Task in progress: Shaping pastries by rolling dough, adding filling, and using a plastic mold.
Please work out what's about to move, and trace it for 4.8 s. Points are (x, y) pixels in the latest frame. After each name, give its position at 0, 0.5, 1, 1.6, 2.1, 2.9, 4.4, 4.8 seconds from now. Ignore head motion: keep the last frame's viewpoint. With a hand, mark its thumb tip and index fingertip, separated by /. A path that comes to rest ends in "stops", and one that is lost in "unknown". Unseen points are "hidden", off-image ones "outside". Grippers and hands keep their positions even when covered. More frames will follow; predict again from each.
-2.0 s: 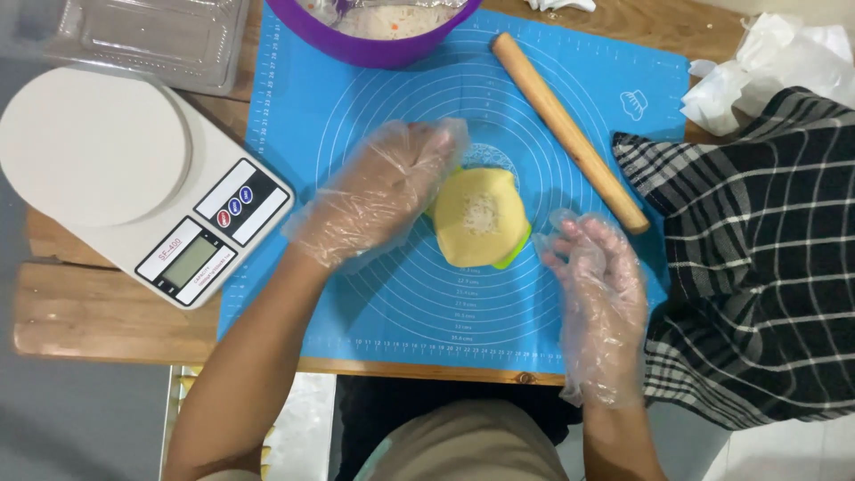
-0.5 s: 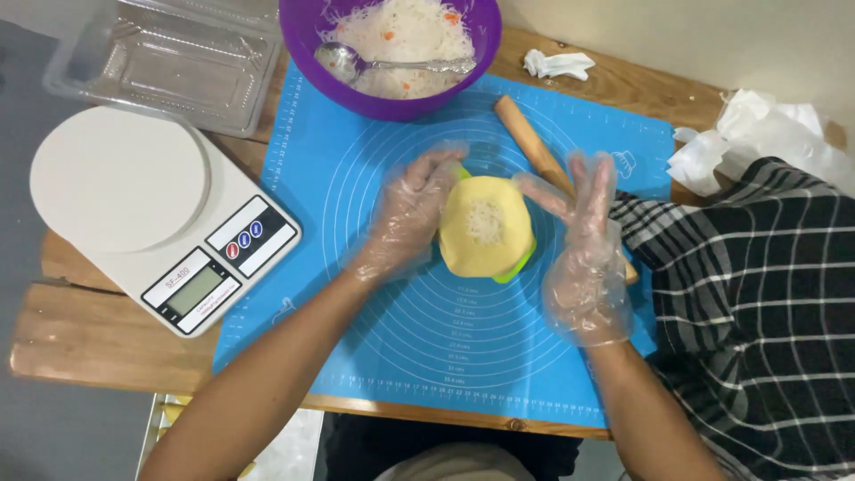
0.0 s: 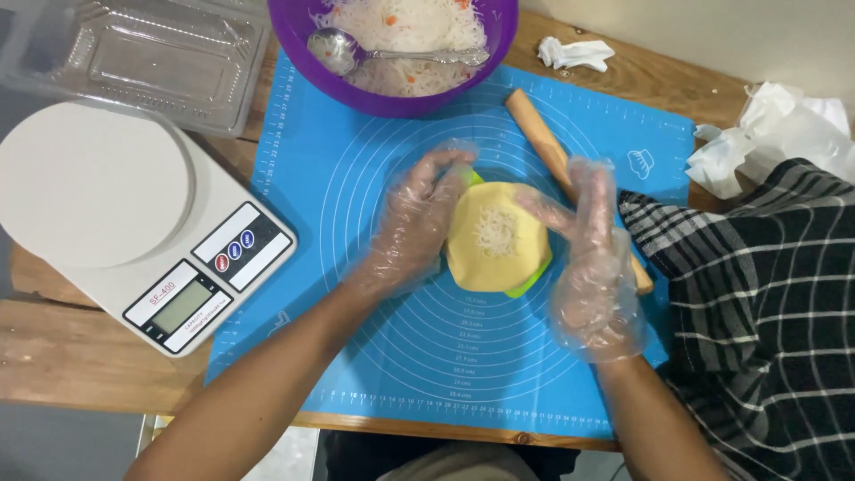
green plastic pastry mold: (502, 240) (503, 239) (499, 228) (493, 218) (493, 218) (494, 220) stops
filled yellow pastry dough: (497, 237) (497, 235) (497, 226) (492, 219) (492, 219) (492, 221) (498, 222) (499, 223)
left hand: (464, 163)/(474, 151) (457, 162)/(468, 145) (458, 164)/(470, 152) (448, 159)/(460, 140) (449, 157)/(461, 138) (449, 161)/(461, 142) (448, 161)/(457, 137) (457, 170)/(469, 155)
right hand: (584, 253)/(596, 169) (573, 266)/(564, 176) (532, 273)/(564, 222) (516, 349)/(522, 240) (502, 347)/(503, 250) (507, 333)/(481, 300) (466, 332)/(514, 242) (468, 350)/(494, 262)

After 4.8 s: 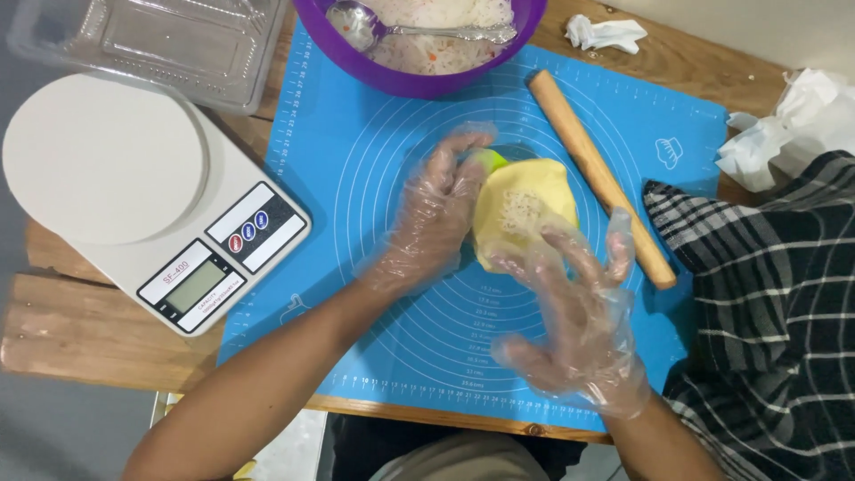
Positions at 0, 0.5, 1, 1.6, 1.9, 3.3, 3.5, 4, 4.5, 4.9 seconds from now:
green plastic pastry mold: (522, 212) (524, 219) (527, 225) (527, 201) (532, 204) (520, 209) (527, 212) (541, 219) (545, 216) (556, 212)
filled yellow pastry dough: (524, 214) (527, 220) (527, 229) (525, 202) (530, 207) (516, 209) (522, 212) (536, 220) (545, 217) (563, 216)
left hand: (480, 158)/(493, 142) (484, 165)/(497, 147) (491, 170)/(506, 155) (471, 149)/(486, 133) (477, 157)/(491, 135) (468, 143)/(475, 118) (482, 152)/(491, 123) (511, 178)/(521, 134) (503, 175)/(521, 136) (548, 226)/(531, 155)
right hand: (489, 343)/(521, 254) (498, 348)/(505, 251) (511, 344)/(534, 245) (608, 235)/(595, 185) (543, 251)/(578, 184) (563, 248)/(555, 208) (565, 248)/(559, 206) (566, 242)/(560, 201) (590, 233)/(573, 196) (591, 229)/(575, 198)

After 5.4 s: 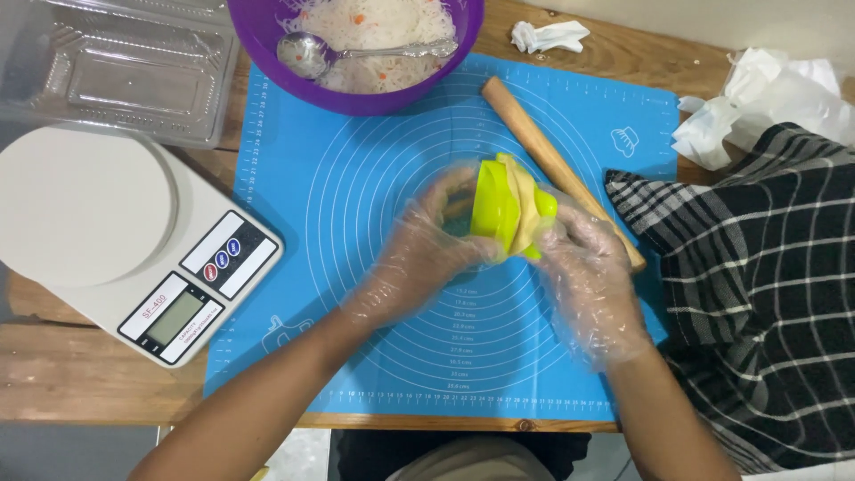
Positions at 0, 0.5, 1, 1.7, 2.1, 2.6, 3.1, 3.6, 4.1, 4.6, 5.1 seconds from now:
green plastic pastry mold: (508, 207) (498, 228) (500, 230) (496, 225) (485, 214) (506, 229) (504, 219) (506, 223) (499, 229) (487, 198) (470, 179)
filled yellow pastry dough: (522, 206) (501, 212) (493, 236) (487, 234) (476, 222) (498, 236) (496, 227) (485, 221) (481, 223) (478, 200) hidden
dough trimming scrap: hidden hidden hidden hidden hidden hidden hidden (515, 200) (534, 197) (555, 194) (473, 245)
left hand: (518, 245)/(488, 161) (526, 274)/(493, 195) (527, 270)/(498, 222) (506, 252)/(476, 233) (507, 236)/(482, 203) (491, 269)/(491, 231) (495, 264)/(485, 228) (502, 265)/(507, 183) (495, 265)/(512, 195) (497, 241)/(501, 162) (487, 219)/(480, 158)
right hand: (526, 214)/(518, 190) (521, 220)/(491, 205) (548, 164)/(498, 208) (523, 168)/(488, 197) (525, 144)/(485, 171) (570, 146)/(507, 195) (547, 159)/(487, 192) (568, 160)/(539, 153) (506, 203)/(514, 182) (587, 158)/(566, 177) (478, 253)/(480, 247)

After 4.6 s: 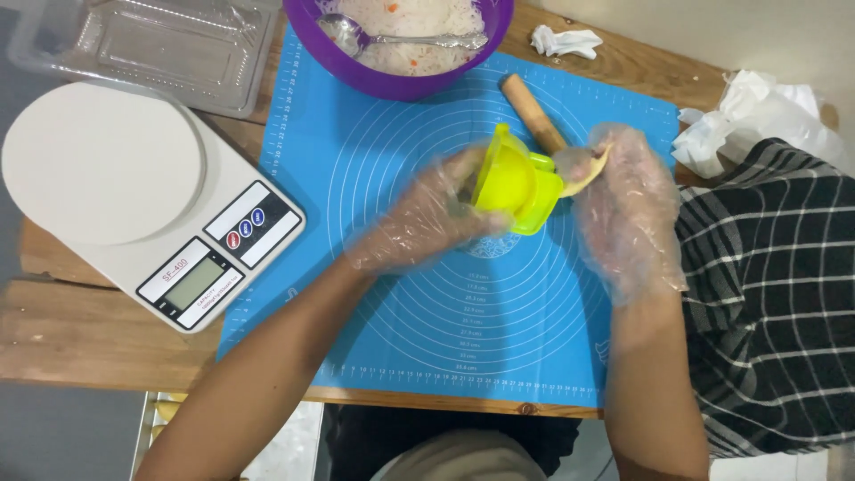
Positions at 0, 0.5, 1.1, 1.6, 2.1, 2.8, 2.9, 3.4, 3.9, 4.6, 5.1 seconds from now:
green plastic pastry mold: (514, 182) (501, 161) (496, 154) (510, 169) (520, 205) (499, 165) (496, 165) (495, 169) (481, 167) (508, 211) (494, 215)
filled yellow pastry dough: (505, 183) hidden hidden hidden (506, 212) hidden hidden hidden (504, 169) hidden hidden
dough trimming scrap: (588, 174) (509, 218) (513, 268) (540, 263) stops
left hand: (523, 221)/(527, 149) (517, 199)/(509, 144) (509, 192)/(500, 139) (516, 215)/(495, 145) (523, 234)/(497, 200) (497, 173)/(468, 111) (528, 198)/(483, 122) (533, 207)/(480, 126) (496, 159)/(493, 123) (556, 264)/(558, 181) (530, 248)/(549, 198)
right hand: (612, 147)/(590, 165) (503, 233)/(504, 228) (503, 268)/(500, 264) (584, 202)/(575, 189) (582, 138)/(520, 180) (527, 169)/(520, 150) (495, 202)/(519, 155) (487, 210)/(520, 169) (541, 175)/(545, 145) (516, 185)/(519, 150) (516, 165)/(499, 164)

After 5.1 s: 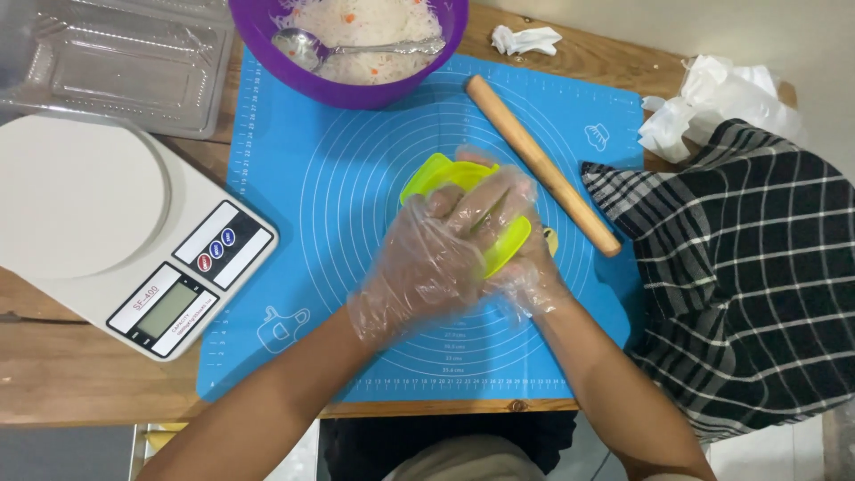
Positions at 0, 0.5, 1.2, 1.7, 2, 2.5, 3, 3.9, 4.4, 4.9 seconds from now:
green plastic pastry mold: (466, 214) (433, 168) (468, 204) stops
filled yellow pastry dough: hidden (475, 201) (542, 274) outside outside (235, 463) (216, 402) (218, 402) (206, 413) (218, 423)
left hand: (502, 244)/(515, 193) (453, 171)/(446, 124) (446, 184)/(441, 144) (306, 478)/(360, 415) outside/(311, 468) (248, 462)/(255, 437) (250, 428)/(249, 419) (262, 419)/(260, 409) (262, 419)/(257, 406) (281, 406)/(255, 394)
right hand: (480, 163)/(464, 163) (512, 167)/(481, 160) (608, 239)/(557, 218) (401, 477)/(370, 444) (318, 464)/(300, 436) (242, 464)/(232, 436) (222, 397)/(217, 383) (226, 401)/(223, 390) (212, 403)/(194, 383) (214, 389)/(200, 374)

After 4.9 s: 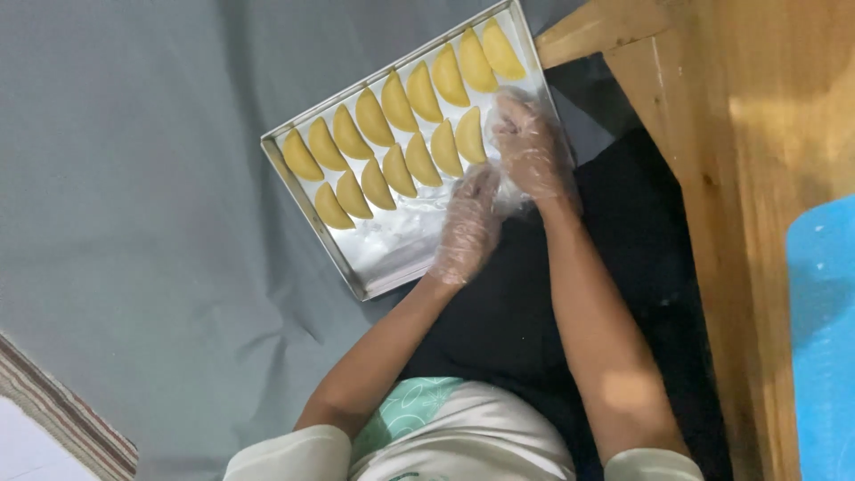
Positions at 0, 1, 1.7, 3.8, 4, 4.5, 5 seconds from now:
left hand: (499, 209)/(499, 173) outside/(710, 480) outside outside outside outside outside
right hand: (497, 128)/(497, 97) outside outside outside outside outside outside

